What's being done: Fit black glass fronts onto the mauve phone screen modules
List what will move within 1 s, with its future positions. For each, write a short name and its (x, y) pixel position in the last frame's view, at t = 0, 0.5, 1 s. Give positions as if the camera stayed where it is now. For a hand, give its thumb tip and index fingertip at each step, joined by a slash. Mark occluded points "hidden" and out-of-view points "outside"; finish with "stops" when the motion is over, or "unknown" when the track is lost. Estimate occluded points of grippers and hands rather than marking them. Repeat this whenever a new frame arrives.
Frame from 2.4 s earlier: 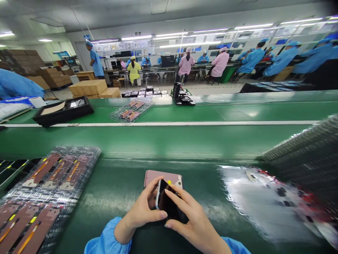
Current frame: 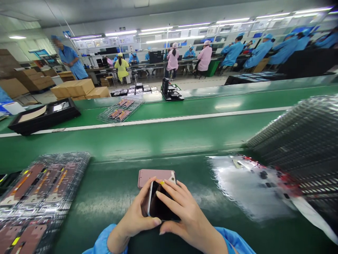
black glass phone screen assembly: (161, 202) (157, 205) (167, 179)
left hand: (157, 224)/(156, 179) (140, 180)/(148, 175) (159, 198)/(157, 206)
right hand: (159, 231)/(157, 193) (168, 199)/(161, 206) (178, 183)/(170, 185)

